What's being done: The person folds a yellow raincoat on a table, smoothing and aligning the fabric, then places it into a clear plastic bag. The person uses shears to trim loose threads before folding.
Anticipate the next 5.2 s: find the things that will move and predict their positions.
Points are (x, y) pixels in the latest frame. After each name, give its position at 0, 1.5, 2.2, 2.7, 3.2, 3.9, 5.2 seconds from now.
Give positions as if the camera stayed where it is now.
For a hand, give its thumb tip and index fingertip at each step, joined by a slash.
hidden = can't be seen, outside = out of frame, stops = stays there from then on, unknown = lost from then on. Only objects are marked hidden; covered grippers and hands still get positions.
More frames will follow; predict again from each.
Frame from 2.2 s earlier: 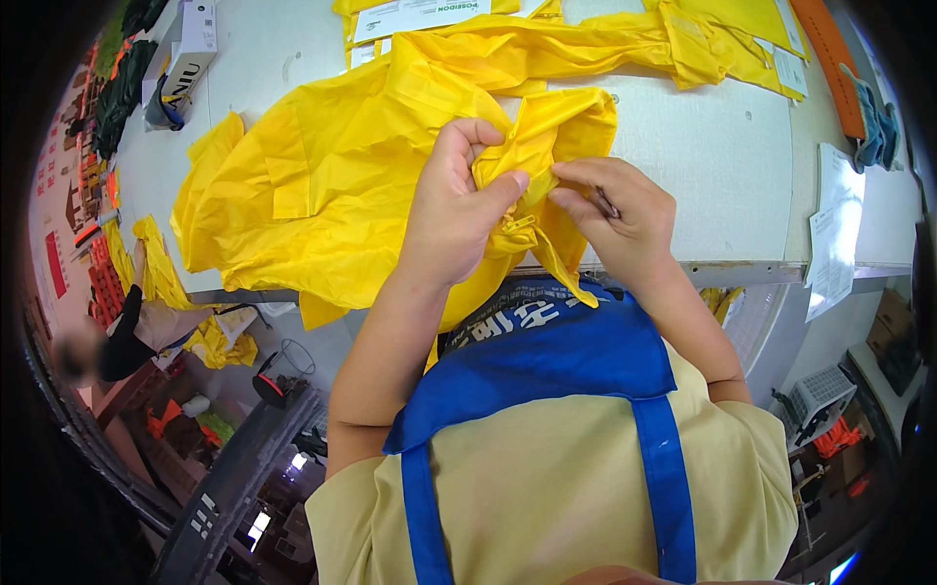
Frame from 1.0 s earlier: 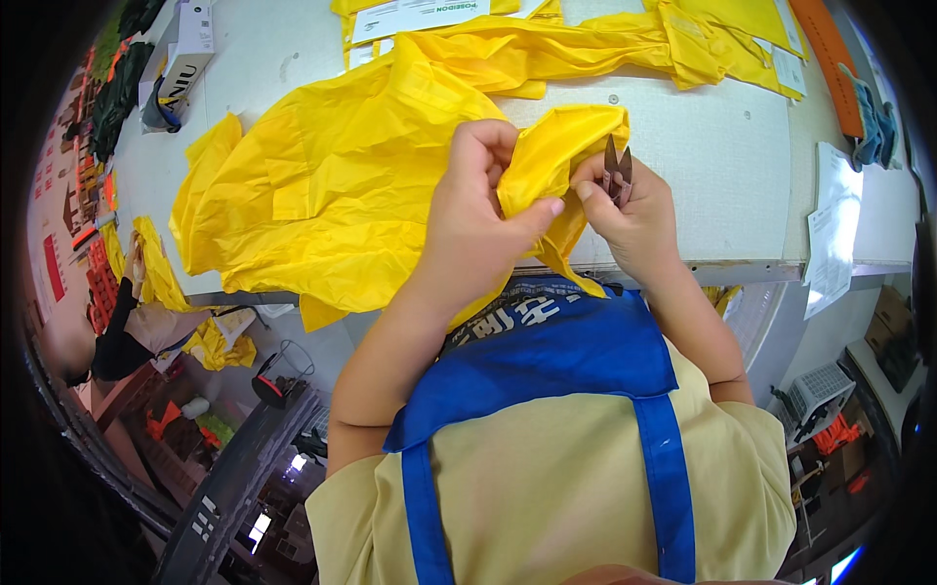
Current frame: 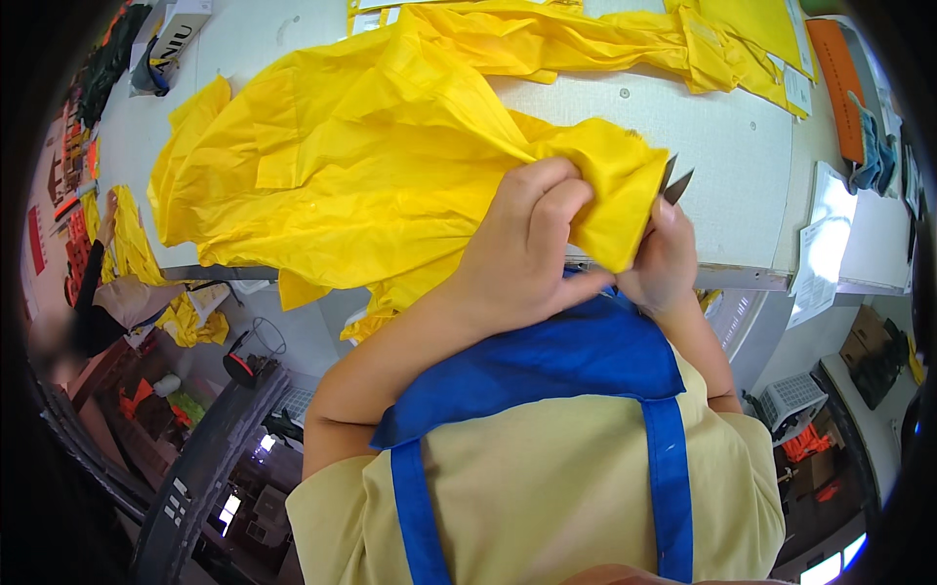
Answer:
yellow raincoat: (384, 158) (375, 159) (372, 165) (356, 167) (428, 136) (391, 183) (354, 180)
small thread shears: (672, 189) (591, 196) (579, 203) (726, 129) (735, 137) (747, 147) (747, 147)
left hand: (590, 232)/(588, 206) (531, 146)/(547, 115) (537, 149)/(555, 123) (558, 129)/(546, 95) (307, 142)/(254, 114) (191, 222)/(196, 206) (222, 205)/(230, 208)
right hand: (653, 196)/(603, 174) (599, 220)/(609, 185) (598, 221)/(602, 194) (705, 132)/(733, 119) (741, 154)/(746, 121) (675, 130)/(652, 136) (769, 137)/(751, 122)

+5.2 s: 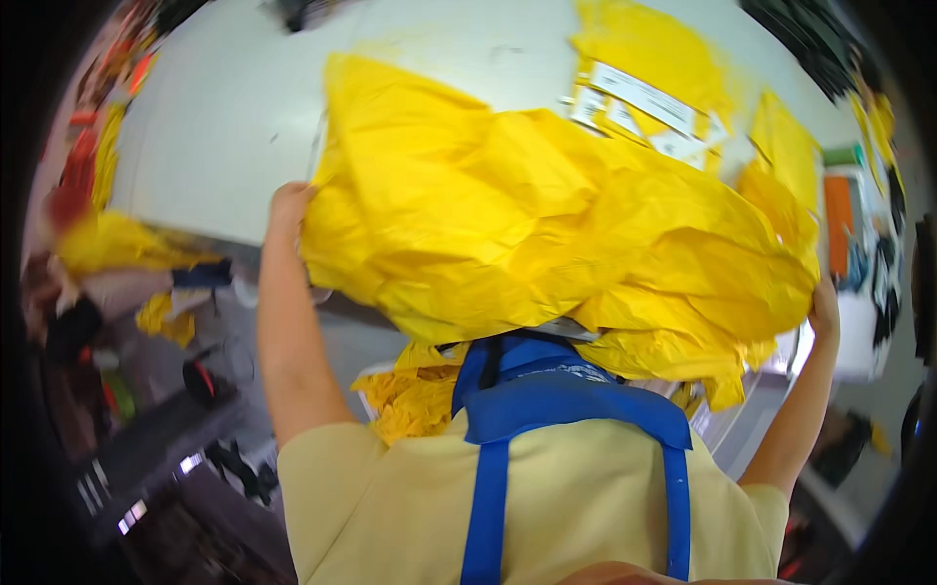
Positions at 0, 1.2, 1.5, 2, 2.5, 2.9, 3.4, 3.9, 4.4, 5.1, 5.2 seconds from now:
yellow raincoat: (549, 227) hidden (677, 68) (601, 172) (650, 180) (596, 164) (595, 136) (611, 72) (576, 115) (581, 170) (581, 170)

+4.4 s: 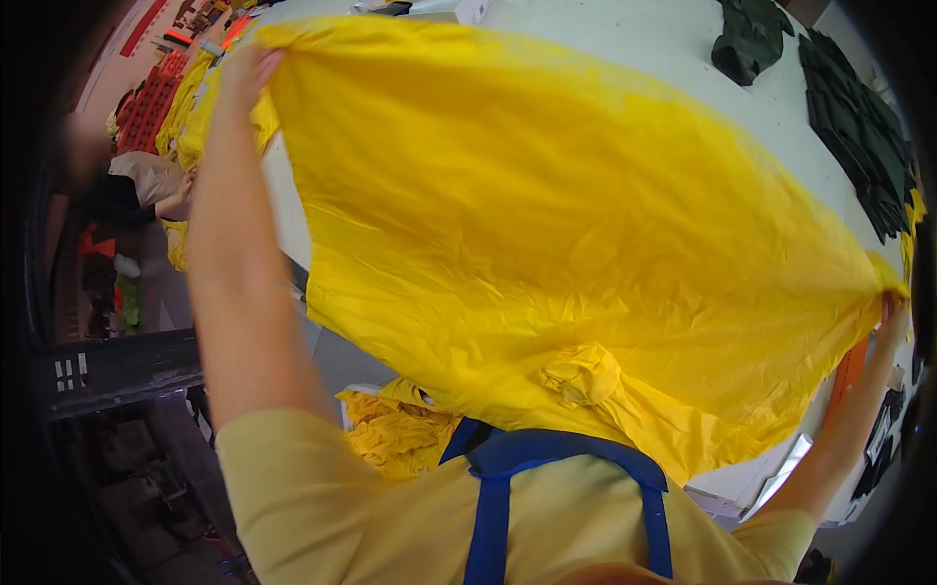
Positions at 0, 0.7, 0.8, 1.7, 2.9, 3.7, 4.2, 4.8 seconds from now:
yellow raincoat: (549, 249) (556, 292) (556, 292) (643, 379) (627, 336) (594, 331) stops
left hand: (257, 46)/(264, 45) (478, 300)/(463, 258) (545, 352)/(543, 314) (632, 439)/(655, 415) (485, 381)/(505, 332) (500, 393)/(501, 374) (508, 378)/(497, 368) (543, 366)/(546, 334)
right hand: (894, 289)/(895, 284) (682, 346)/(689, 335) (641, 363)/(635, 362) (668, 447)/(673, 425) (748, 389)/(766, 376) (701, 395)/(724, 377) (706, 396)/(733, 388) (708, 391)/(736, 381)

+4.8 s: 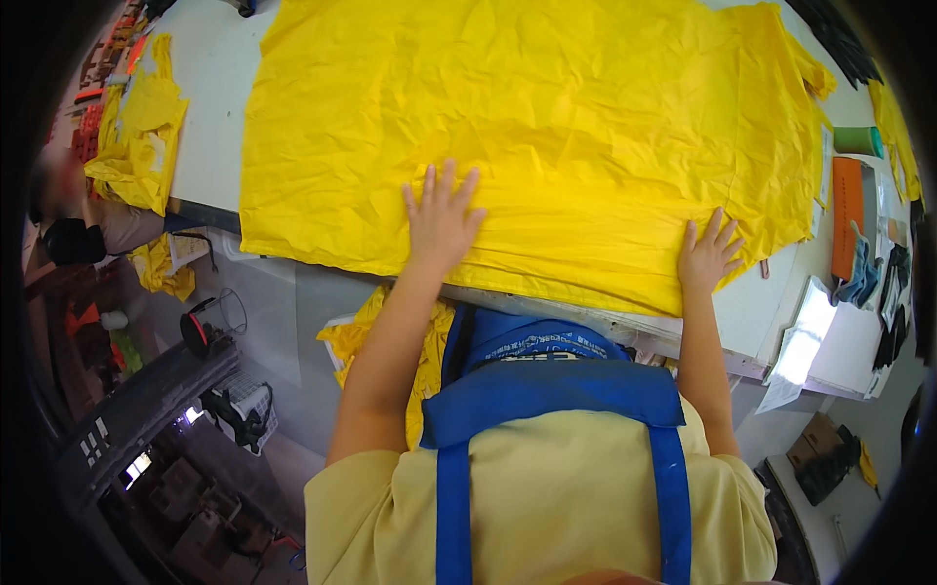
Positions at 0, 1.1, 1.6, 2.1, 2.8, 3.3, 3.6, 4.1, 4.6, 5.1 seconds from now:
yellow raincoat: (527, 154) (521, 140) (519, 126) (461, 132) (478, 116) (563, 145) (608, 121) (628, 132) (632, 131) (606, 124)
left hand: (480, 210)/(472, 172) (254, 155)/(252, 153) (537, 174)/(539, 135) (321, 179)/(304, 160) (317, 58)/(313, 38) (692, 113)/(704, 80) (722, 145)/(731, 113) (665, 133)/(662, 115) (677, 62)/(658, 60) (598, 10)/outside
right hand: (690, 224)/(721, 210) (773, 198)/(778, 199) (729, 161)/(742, 148) (681, 191)/(688, 161) (677, 211)/(687, 178) (790, 43)/(780, 58) (769, 25)/(773, 27) (762, 187)/(774, 145) (765, 179)/(764, 172) (749, 192)/(748, 181)

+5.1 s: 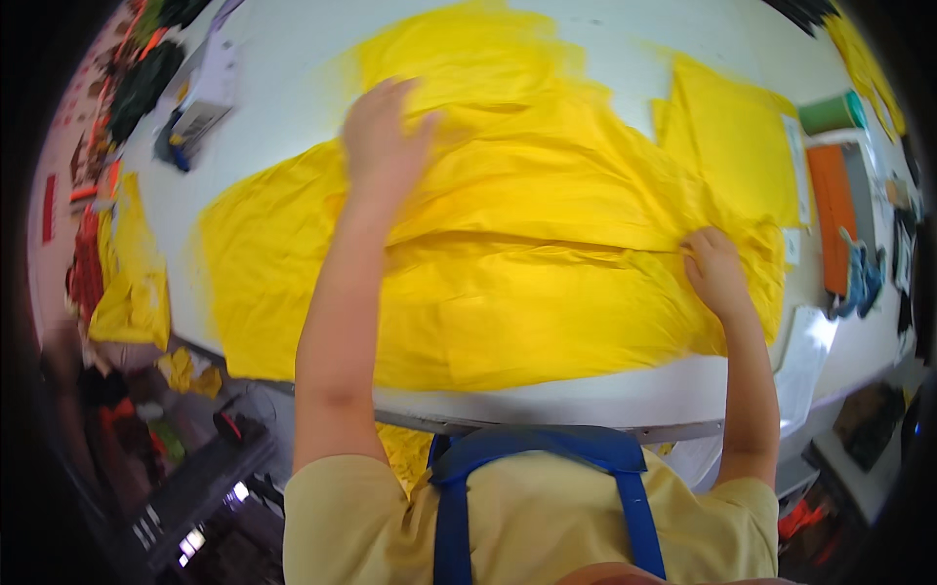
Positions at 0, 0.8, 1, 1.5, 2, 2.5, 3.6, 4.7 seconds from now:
yellow raincoat: (490, 249) (380, 320) (388, 324) (402, 324) (448, 257) (418, 260) (410, 262) (380, 266)
left hand: (439, 118)/(414, 91) (448, 365)/(421, 331) (440, 355)/(416, 361) (428, 379)/(424, 373) (299, 234)/(302, 223) (309, 239)/(303, 229) (294, 233)/(303, 232) (273, 263)/(257, 220)
right hand: (689, 257)/(686, 245) (485, 376)/(490, 272) (480, 388)/(500, 285) (514, 355)/(531, 324) (598, 167)/(607, 133) (589, 99)/(597, 97) (580, 103)/(592, 100) (589, 104)/(600, 101)

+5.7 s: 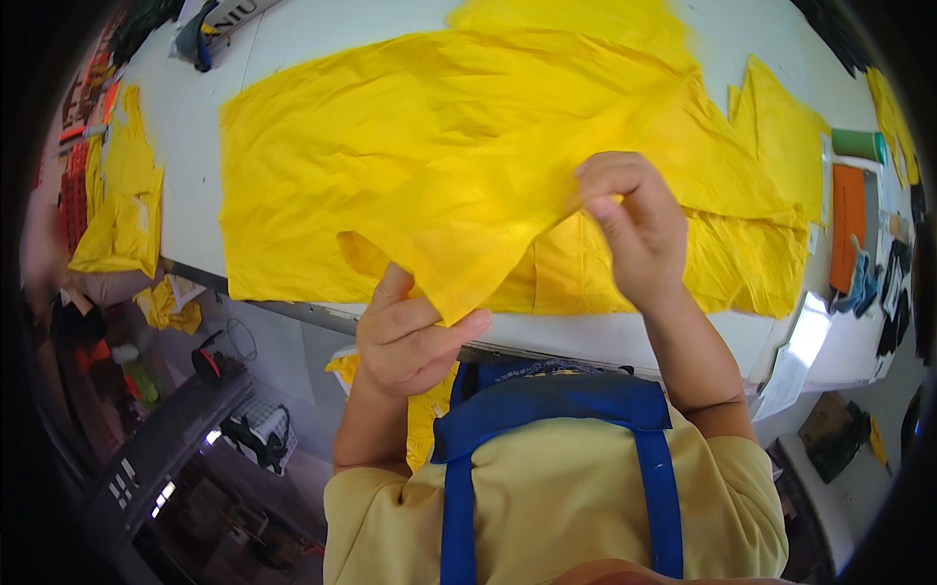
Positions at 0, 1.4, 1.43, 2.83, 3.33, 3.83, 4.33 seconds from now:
yellow raincoat: (505, 183) (588, 192) (593, 193) (531, 198) (545, 175) (519, 165) (482, 167)
small thread shears: hidden (762, 293) (762, 293) (788, 182) (798, 221) hidden hidden
left hand: (470, 316)/(486, 317) (437, 251)/(433, 215) (439, 251)/(435, 213) (368, 207)/(386, 158) (344, 91)/(329, 46) (379, 72)/(378, 46) (353, 81)/(351, 72)
right hand: (594, 206)/(600, 197) (777, 298)/(780, 285) (775, 289)/(782, 278) (770, 184)/(781, 183) (727, 300)/(726, 266) (686, 90)/(684, 53) (736, 127)/(739, 108)

